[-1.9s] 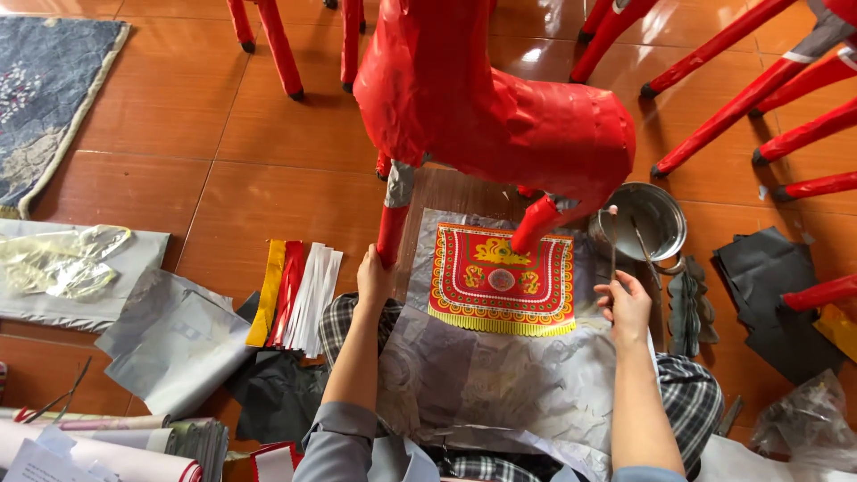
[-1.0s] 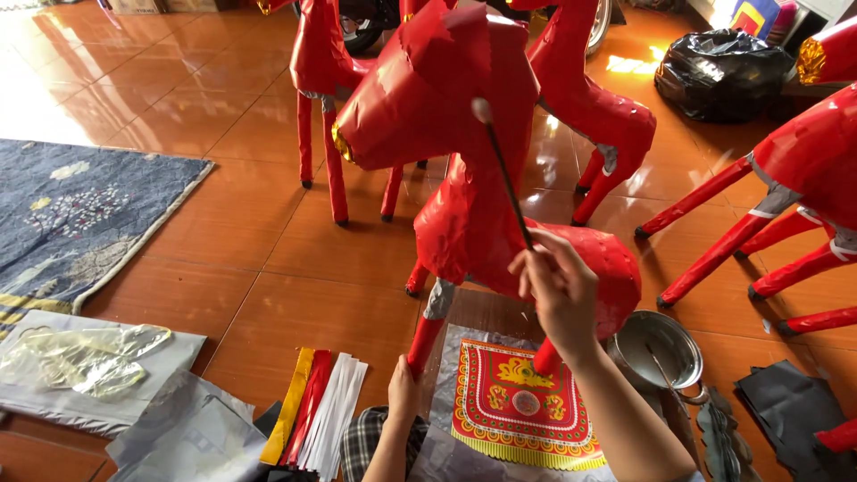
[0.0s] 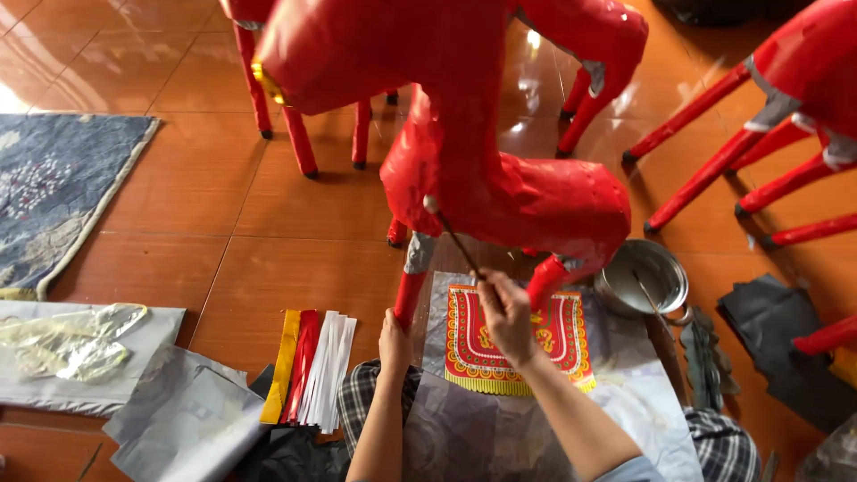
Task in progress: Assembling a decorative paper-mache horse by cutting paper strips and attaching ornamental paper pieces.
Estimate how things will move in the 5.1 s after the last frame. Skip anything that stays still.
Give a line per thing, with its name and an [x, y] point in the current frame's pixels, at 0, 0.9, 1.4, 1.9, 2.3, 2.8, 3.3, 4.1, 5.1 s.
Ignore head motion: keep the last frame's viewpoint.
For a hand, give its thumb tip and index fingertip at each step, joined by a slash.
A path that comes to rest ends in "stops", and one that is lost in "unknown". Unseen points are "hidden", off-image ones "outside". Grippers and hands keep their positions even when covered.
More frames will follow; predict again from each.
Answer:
glue brush with thin dark handle: [459, 245] [612, 269] [434, 253] [466, 265] [555, 268] [619, 284] [655, 296] [612, 363] [527, 353]
left hand: [413, 323]/[397, 312] [412, 322]/[394, 311] [414, 323]/[396, 312] [414, 324]/[396, 313] [414, 323]/[395, 312] [414, 324]/[393, 313] [414, 329]/[390, 315] [459, 335]/[453, 335] [447, 343]/[438, 316]
right hand: [482, 283]/[473, 277] [593, 300]/[588, 299] [464, 286]/[456, 283] [496, 305]/[483, 299] [580, 307]/[572, 307] [630, 299]/[626, 297] [654, 315]/[654, 312] [622, 364]/[613, 357] [548, 356]/[540, 351]

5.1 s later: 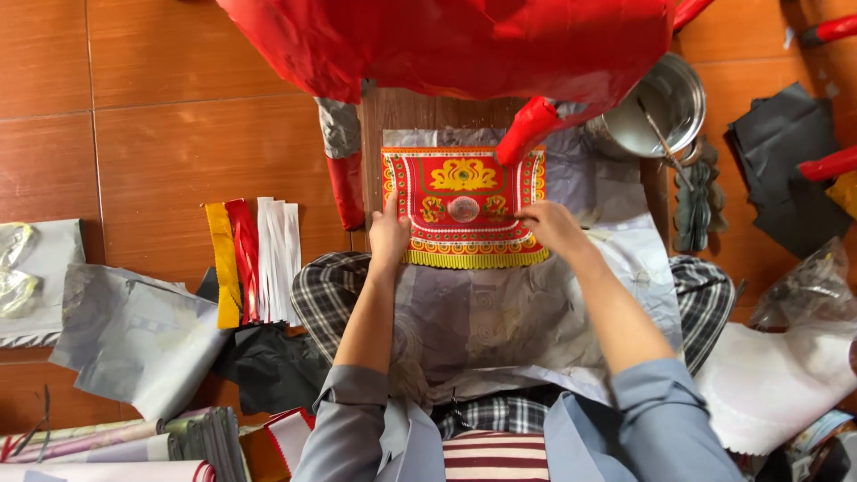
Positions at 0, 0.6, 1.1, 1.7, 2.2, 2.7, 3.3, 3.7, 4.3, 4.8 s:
glue brush with thin dark handle: [502, 218] [516, 211] [488, 207] [502, 197] [571, 171] [643, 143] [649, 151] stops
gray scalloped paper cutout: [692, 201] [692, 201] [692, 201] [692, 201] [692, 201] [692, 201] [707, 181] [727, 181] [731, 178] [693, 193]
left hand: [409, 220]/[395, 189] [424, 235]/[393, 186] [423, 235]/[393, 186] [424, 234]/[393, 186] [425, 234]/[395, 184] [425, 229]/[395, 179] [429, 234]/[398, 181] [435, 230]/[403, 184] [433, 231]/[402, 186] [427, 231]/[398, 186]
right hand: [525, 222]/[517, 216] [544, 223]/[538, 224] [523, 221]/[515, 219] [529, 211]/[519, 212] [649, 208]/[635, 216] [593, 142]/[605, 123] [689, 209]/[687, 209] [721, 211]/[714, 201] [731, 206]/[723, 203] [705, 201]/[698, 211]

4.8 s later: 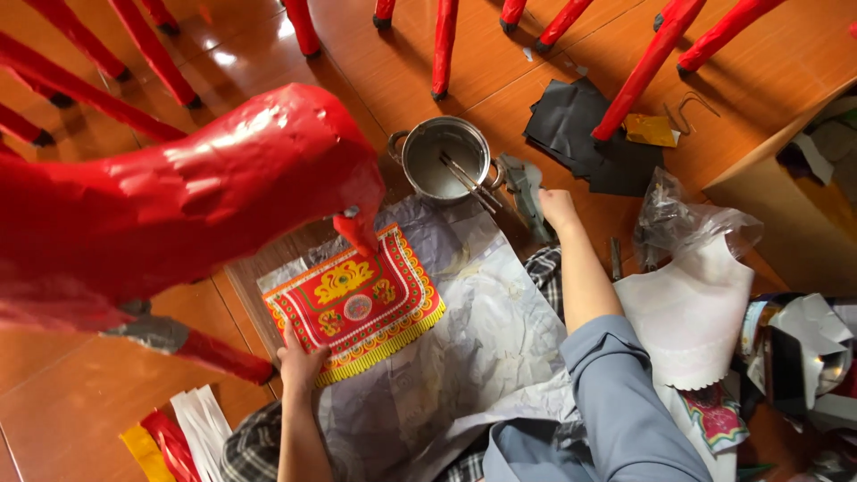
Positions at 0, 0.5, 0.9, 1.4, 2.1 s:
gray scalloped paper cutout: [528, 193] [431, 238] [349, 326] [345, 307] [348, 302]
left hand: [326, 345]/[284, 321] [306, 316]/[302, 306] [336, 299]/[328, 292] [344, 306]/[339, 275] [356, 307]/[342, 281]
right hand: [539, 194]/[541, 204] [449, 254]/[447, 239] [342, 328]/[350, 322] [339, 308]/[349, 311] [377, 349]/[352, 336]

